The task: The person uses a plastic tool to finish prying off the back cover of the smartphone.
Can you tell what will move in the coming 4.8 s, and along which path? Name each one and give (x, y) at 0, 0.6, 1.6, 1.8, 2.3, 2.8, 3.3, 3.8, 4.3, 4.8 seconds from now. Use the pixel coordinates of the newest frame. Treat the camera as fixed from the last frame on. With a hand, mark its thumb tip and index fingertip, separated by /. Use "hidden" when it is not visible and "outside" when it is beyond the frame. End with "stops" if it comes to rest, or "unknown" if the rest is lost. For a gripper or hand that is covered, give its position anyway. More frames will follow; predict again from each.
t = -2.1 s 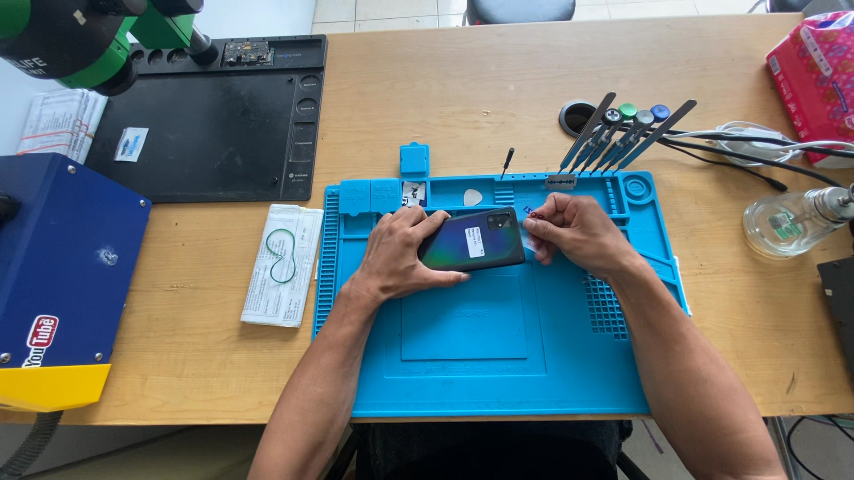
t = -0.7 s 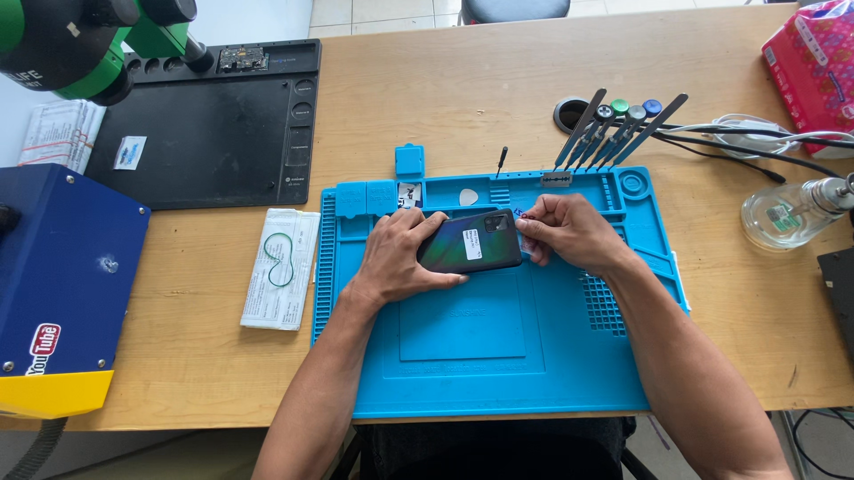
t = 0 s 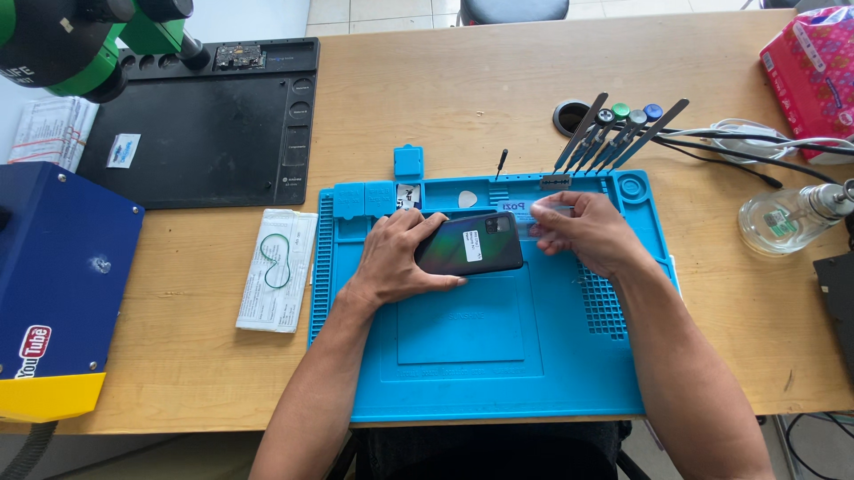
clear plastic pry card: (526, 219) (520, 226) (520, 221) (514, 223) (514, 220) (510, 218) (509, 217) stops
right hand: (539, 209)/(532, 209) (528, 213)/(524, 226) (528, 207)/(522, 218) (524, 207)/(520, 218) (523, 208)/(518, 217) (521, 209)/(518, 219) (520, 210)/(515, 223) (514, 206)/(512, 224) stops

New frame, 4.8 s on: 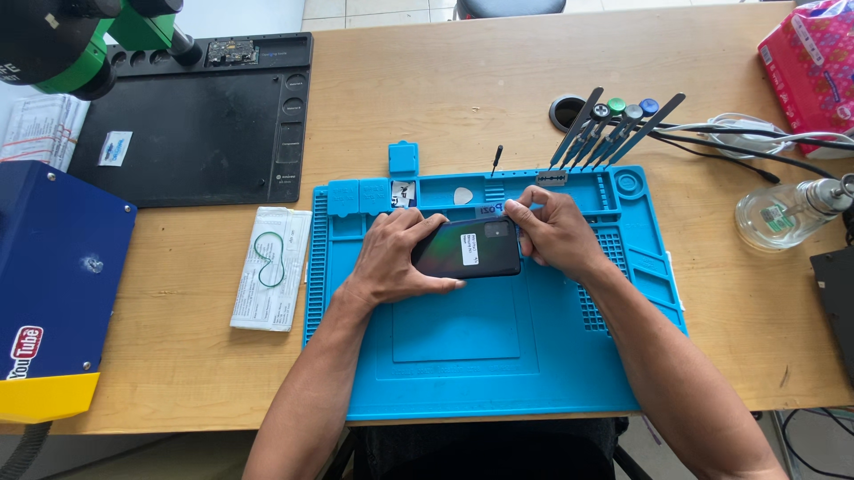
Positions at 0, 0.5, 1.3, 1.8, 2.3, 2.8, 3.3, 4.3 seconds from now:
black smartphone: (466, 248) (467, 249) (470, 245) (467, 233) (471, 231) (469, 218) (478, 240) (462, 253)
clear plastic pry card: (498, 212) (495, 213) (500, 209) (508, 196) (535, 206) (545, 200) (551, 248) (514, 262)
left hand: (460, 286)/(445, 222) (461, 286)/(447, 221) (472, 285)/(455, 212) (475, 268)/(451, 206) (488, 261)/(455, 199) (494, 245)/(438, 189) (517, 272)/(445, 215) (496, 265)/(463, 223)
right hand: (511, 200)/(508, 222) (513, 199)/(507, 223) (521, 198)/(505, 208) (529, 196)/(507, 189) (530, 227)/(515, 186) (549, 215)/(540, 178) (530, 259)/(526, 223) (497, 258)/(496, 247)

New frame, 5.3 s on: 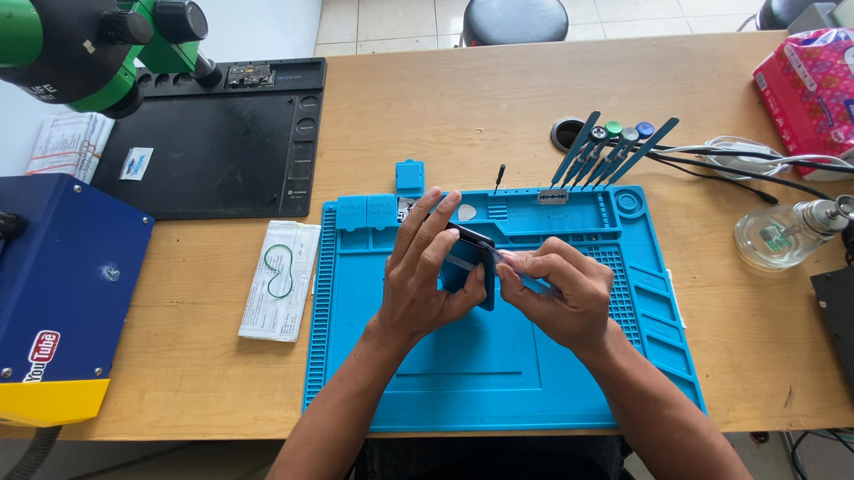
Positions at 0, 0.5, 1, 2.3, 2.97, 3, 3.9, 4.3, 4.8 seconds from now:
black smartphone: (468, 263) (467, 273) (462, 287) (466, 315) (466, 310) (466, 310) (467, 306) (469, 303) (464, 296)
clear plastic pry card: (511, 265) (507, 283) (495, 303) (509, 361) (514, 356) (514, 356) (526, 361) (501, 337) (507, 333)
left hand: (486, 269)/(469, 234) (491, 285)/(460, 260) (506, 299)/(467, 272) (475, 339)/(464, 329) (463, 320)/(465, 312) (463, 320)/(465, 311) (464, 318)/(465, 304) (466, 319)/(468, 301) (460, 312)/(464, 288)
right hand: (497, 268)/(502, 263) (499, 289)/(501, 289) (495, 306)/(494, 308) (497, 368)/(506, 358) (498, 354)/(509, 351) (499, 355)/(509, 351) (507, 357)/(519, 360) (489, 340)/(503, 337) (495, 340)/(503, 332)

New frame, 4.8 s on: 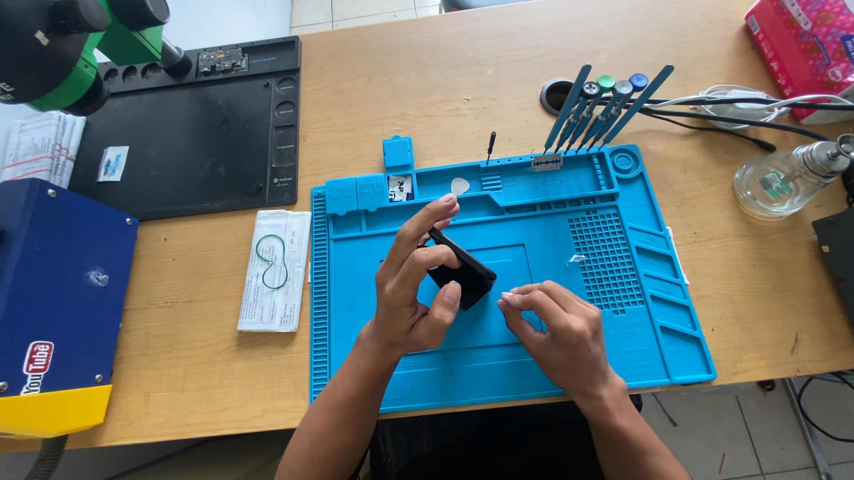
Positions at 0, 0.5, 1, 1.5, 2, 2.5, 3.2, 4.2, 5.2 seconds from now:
black smartphone: (463, 268) (463, 262) (457, 259) (457, 261) (458, 263) (470, 263) (473, 263) (435, 235) (458, 257)
clear plastic pry card: (510, 304) (502, 292) (552, 283) (566, 296) stops
left hand: (461, 284)/(463, 260) (453, 279)/(457, 252) (443, 278)/(452, 254) (447, 279)/(454, 258) (448, 293)/(458, 263) (495, 326)/(467, 252) (505, 289)/(457, 234) (418, 218)/(374, 199) (475, 263)/(483, 246)
right hand: (498, 311)/(506, 303) (494, 299)/(506, 301) (539, 290)/(543, 265) (482, 322)/(460, 189) (481, 294)/(440, 222) (493, 296)/(444, 238) (493, 296)/(443, 247) (506, 260)/(477, 229) (544, 282)/(573, 250)

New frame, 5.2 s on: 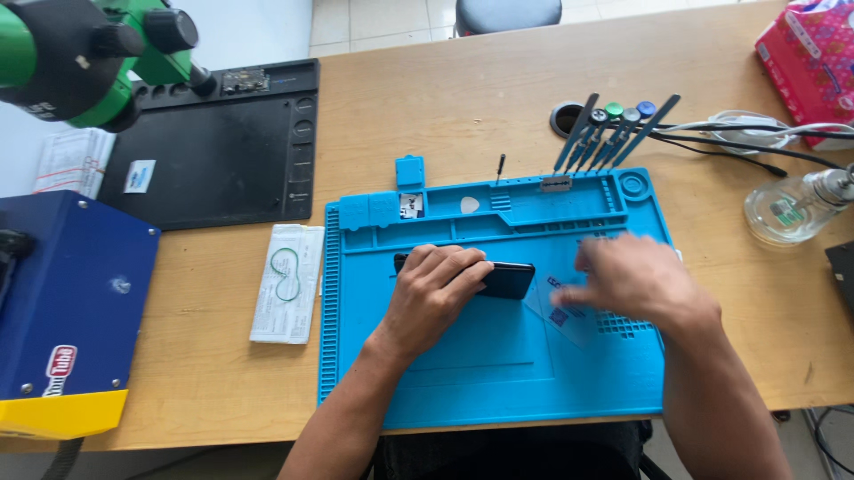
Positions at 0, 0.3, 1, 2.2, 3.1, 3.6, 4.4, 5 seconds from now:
clear plastic pry card: (562, 309) (548, 299) (561, 314) (565, 284) (553, 274) (552, 274) (544, 279) (546, 280)
right hand: (552, 302)/(582, 271) (548, 332)/(584, 294) (560, 327)/(580, 310) (564, 267)/(556, 255) (534, 279)/(524, 265) (538, 282)/(519, 253) (532, 290)/(515, 262) (535, 294)/(519, 260)

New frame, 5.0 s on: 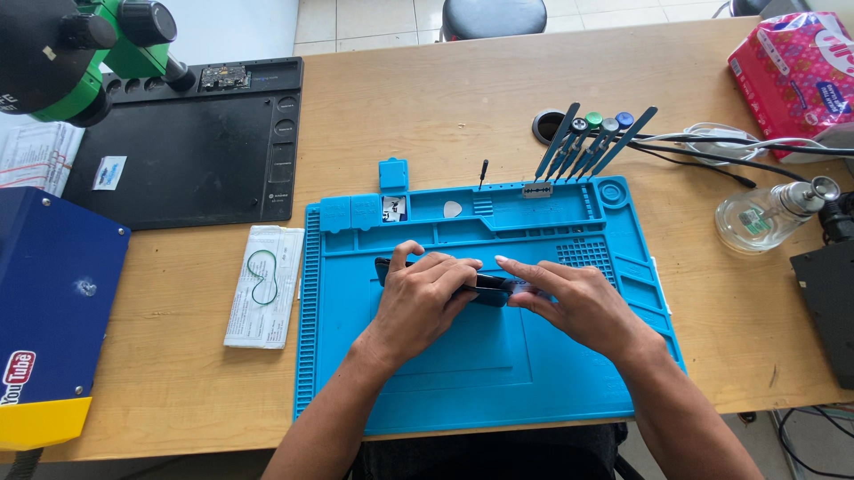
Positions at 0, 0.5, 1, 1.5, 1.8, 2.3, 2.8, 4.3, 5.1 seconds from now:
left hand: (474, 289)/(478, 281) (477, 291)/(478, 284) (477, 294)/(479, 286) (489, 288)/(477, 289) (489, 282)/(474, 295) stops
right hand: (515, 300)/(499, 266) (530, 300)/(529, 293) (519, 304)/(515, 288) (518, 303)/(509, 295) (526, 305)/(519, 295) (522, 305)/(518, 292) (525, 311)/(521, 295) (540, 306)/(486, 288) (522, 300)/(479, 285)

